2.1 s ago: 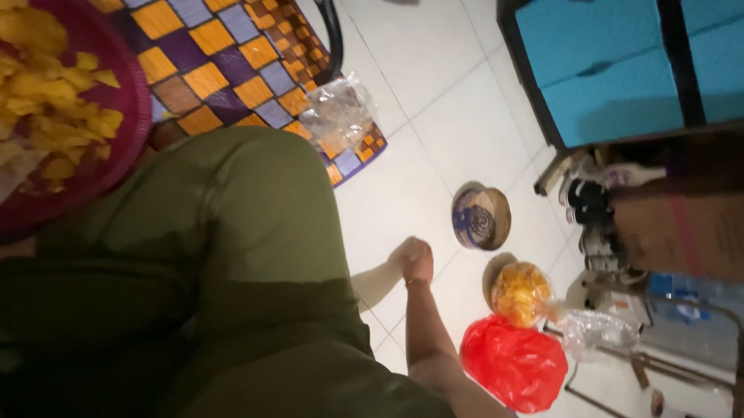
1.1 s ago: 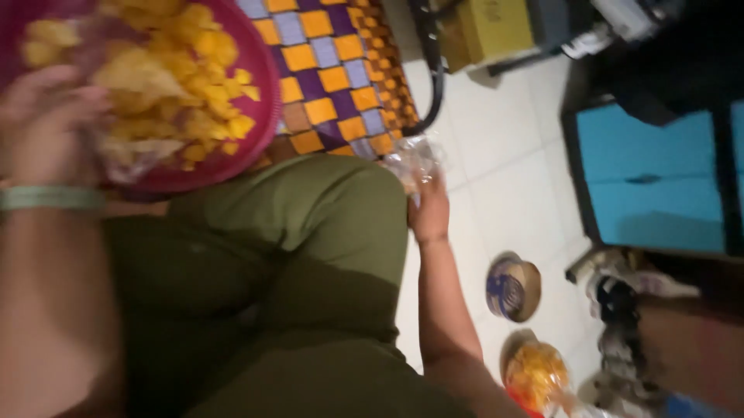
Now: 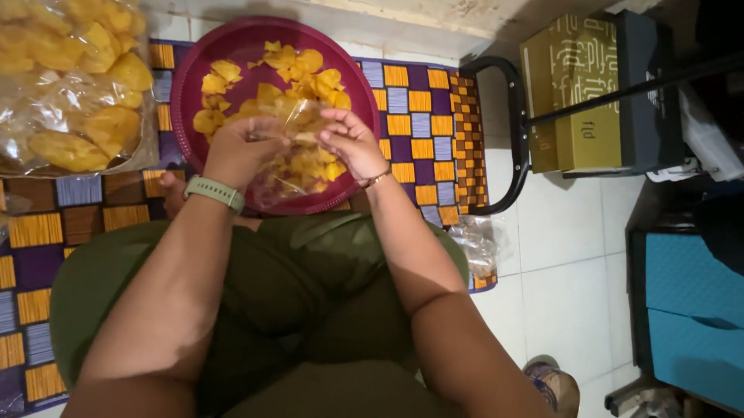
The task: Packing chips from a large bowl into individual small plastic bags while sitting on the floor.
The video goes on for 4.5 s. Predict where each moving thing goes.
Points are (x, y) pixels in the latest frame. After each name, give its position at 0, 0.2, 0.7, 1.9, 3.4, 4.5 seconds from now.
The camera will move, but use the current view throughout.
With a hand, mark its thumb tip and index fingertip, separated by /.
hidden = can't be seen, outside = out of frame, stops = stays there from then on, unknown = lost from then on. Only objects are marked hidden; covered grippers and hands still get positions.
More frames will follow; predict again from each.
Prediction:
small clear plastic bag: (291, 151) (292, 146) (272, 118) (235, 98) (240, 98) (285, 116)
oval yellow chip: hidden hidden hidden hidden (320, 102) (282, 114)
left hand: (281, 142)/(274, 122) (284, 140)/(280, 120) (248, 122)/(242, 103) (217, 100)/(209, 93) (242, 117)/(230, 99) (273, 128)/(273, 113)
right hand: (320, 134)/(323, 111) (325, 126)/(331, 105) (302, 160)/(317, 135) (296, 157)/(306, 149) (317, 105)/(319, 105) (300, 126)/(294, 122)

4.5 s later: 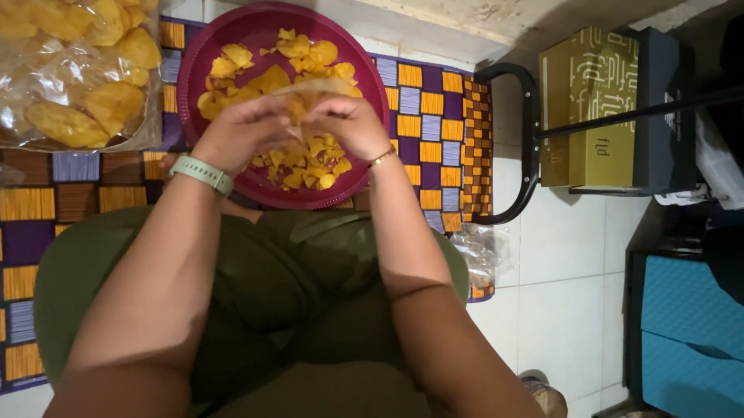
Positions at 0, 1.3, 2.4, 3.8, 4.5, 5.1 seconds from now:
small clear plastic bag: (300, 110) (280, 117) (285, 105) (293, 106) (233, 65) (225, 67)
oval yellow chip: (298, 108) hidden hidden (307, 103) (218, 82) (215, 85)
left hand: (287, 121)/(288, 106) (275, 122)/(281, 96) (276, 128)/(288, 98) (283, 129)/(285, 95) (242, 92)/(226, 73) (238, 91)/(221, 71)
right hand: (315, 122)/(309, 117) (299, 157)/(289, 128) (295, 144)/(288, 122) (321, 105)/(322, 103) (314, 131)/(311, 130) (306, 145)/(308, 145)

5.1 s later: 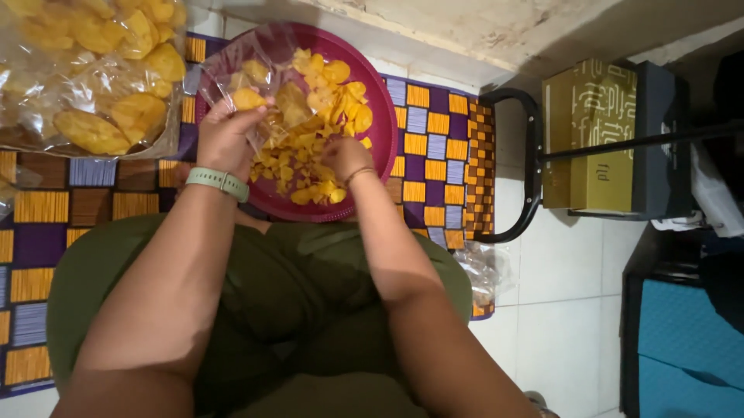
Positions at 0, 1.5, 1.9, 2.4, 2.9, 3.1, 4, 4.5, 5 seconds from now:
small clear plastic bag: (258, 84) (271, 93) (286, 101) (319, 132) (294, 114) (269, 94) (267, 95) (301, 116) (309, 123)
oval yellow chip: (246, 100) (261, 102) (266, 108) (307, 136) (275, 118) (253, 109) (257, 114) (280, 121) (295, 132)
yellow chip: hidden hidden (344, 127) (332, 125) (280, 99) (251, 89) (256, 93) (285, 102) hidden
yellow chip: hidden hidden hidden hidden hidden hidden (328, 145) (362, 104) (310, 120)
left hand: (268, 107)/(253, 87) (274, 118)/(269, 95) (282, 126)/(269, 101) (316, 153)/(309, 136) (292, 127)/(289, 109) (270, 116)/(263, 94) (279, 119)/(263, 100) (294, 133)/(285, 115) (306, 146)/(296, 115)
right hand: (323, 160)/(324, 160) (307, 176)/(309, 169) (357, 131)/(351, 128) (351, 127)/(349, 116) (369, 112)/(360, 104) (337, 139)/(331, 136) (331, 153)/(327, 150) (363, 106)/(363, 104) (325, 139)/(322, 132)

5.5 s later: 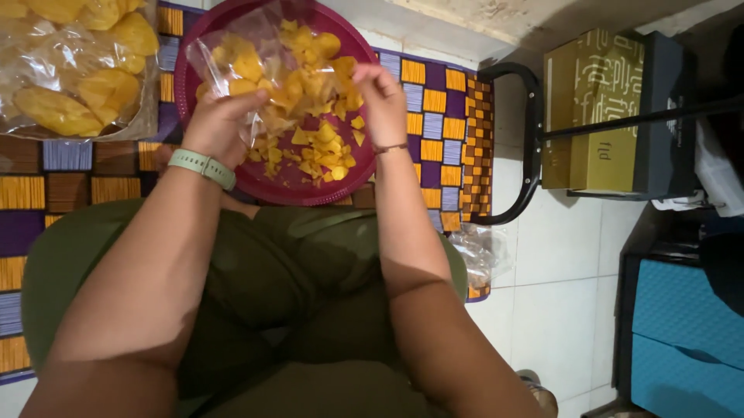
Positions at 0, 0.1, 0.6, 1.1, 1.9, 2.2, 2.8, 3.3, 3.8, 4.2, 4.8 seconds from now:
small clear plastic bag: (253, 70) (249, 70) (254, 68) (288, 89) (248, 69) (243, 65) (252, 64) (262, 71) (281, 87) (283, 93) (253, 69)
oval yellow chip: (242, 87) (238, 87) (239, 86) (266, 101) hidden hidden hidden hidden hidden hidden hidden
yellow chip: hidden hidden hidden (332, 89) (249, 71) hidden hidden hidden hidden hidden hidden
yellow chip: hidden hidden hidden hidden hidden hidden hidden (381, 76) (337, 80) hidden hidden
left hand: (259, 96)/(254, 82) (256, 93)/(248, 82) (268, 91)/(253, 75) (279, 112)/(273, 89) (260, 96)/(246, 83) (261, 94)/(248, 78) (271, 93)/(255, 78) (271, 101)/(258, 85) (280, 107)/(275, 93) (281, 111)/(274, 92) (272, 94)/(255, 88)
right hand: (354, 82)/(349, 80) (332, 110)/(325, 108) (316, 118)/(312, 124) (342, 96)/(343, 97) (346, 85)/(342, 79) (276, 154)/(280, 147) (284, 143)/(289, 139) (387, 62)/(386, 66) (336, 78)/(339, 75) (297, 97)/(296, 92) (288, 151)/(303, 140)

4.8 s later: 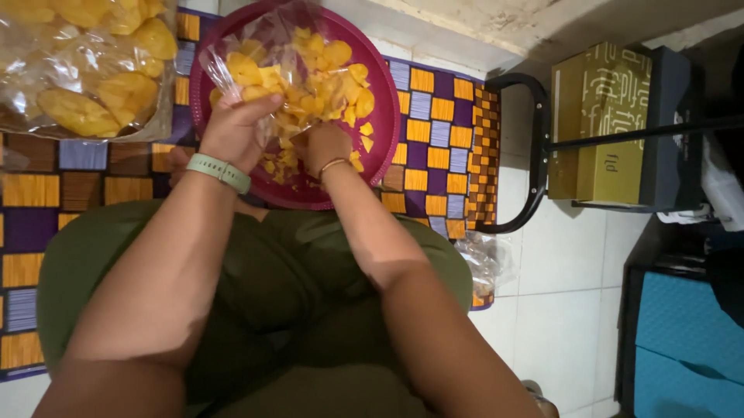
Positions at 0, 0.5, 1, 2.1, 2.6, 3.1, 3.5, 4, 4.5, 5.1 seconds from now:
small clear plastic bag: (265, 70) (269, 71) (293, 88) (263, 62) (268, 66) (293, 84) (286, 85) (269, 72) (273, 72) (301, 93)
yellow chip: hidden (340, 108) (353, 87) hidden hidden hidden hidden hidden hidden hidden
yellow chip: hidden hidden hidden hidden (338, 87) (330, 92) (304, 96) hidden hidden hidden
yellow chip: hidden hidden hidden hidden hidden hidden hidden hidden (371, 61) (356, 92)
left hand: (283, 95)/(266, 88) (282, 100)/(267, 83) (287, 112)/(284, 92) (265, 87)/(254, 76) (285, 95)/(265, 82) (290, 110)/(289, 87) (284, 112)/(270, 85) (287, 92)/(265, 92) (274, 101)/(267, 87) (297, 118)/(295, 98)
right hand: (294, 151)/(308, 140) (322, 124)/(326, 126) (349, 99)/(361, 104) (298, 143)/(305, 140) (341, 103)/(345, 101) (333, 101)/(329, 103) (323, 97)/(324, 91) (322, 146)/(329, 137) (379, 68)/(383, 58) (331, 92)/(329, 90)

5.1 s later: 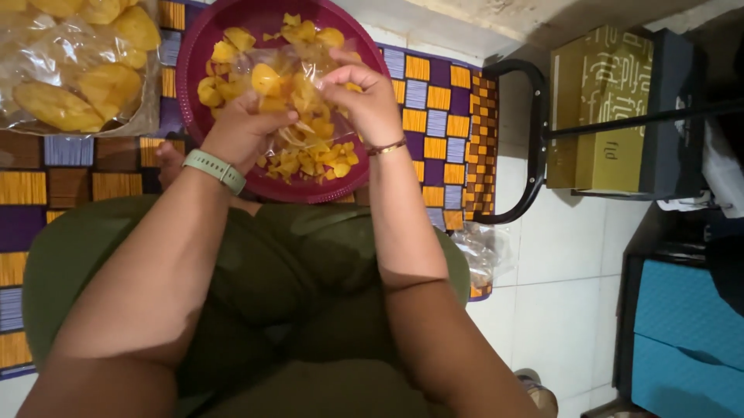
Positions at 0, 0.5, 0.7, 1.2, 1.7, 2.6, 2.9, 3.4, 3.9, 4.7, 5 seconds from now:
small clear plastic bag: (293, 91) (248, 66) (244, 66) (321, 100) (266, 69) (260, 71) (267, 69) (264, 71) (268, 71) (312, 100) (314, 101)
yellow chip: hidden hidden hidden hidden hidden hidden hidden hidden (368, 75) (333, 115) (336, 119)
left hand: (289, 116)/(287, 95) (257, 93)/(246, 83) (260, 93)/(254, 89) (287, 115)/(300, 88) (267, 91)/(265, 80) (253, 94)/(251, 75) (255, 95)/(244, 82) (254, 94)/(256, 75) (260, 96)/(255, 84) (300, 124)/(288, 115) (304, 123)/(282, 122)
right hand: (323, 89)/(321, 87) (336, 71)/(334, 48) (297, 86)/(289, 69) (361, 81)/(346, 88) (327, 90)/(319, 63) (315, 169)/(318, 155) (308, 167)/(314, 159) (309, 140)/(312, 137) (375, 76)/(384, 77) (338, 122)/(338, 116) (340, 118)/(343, 109)

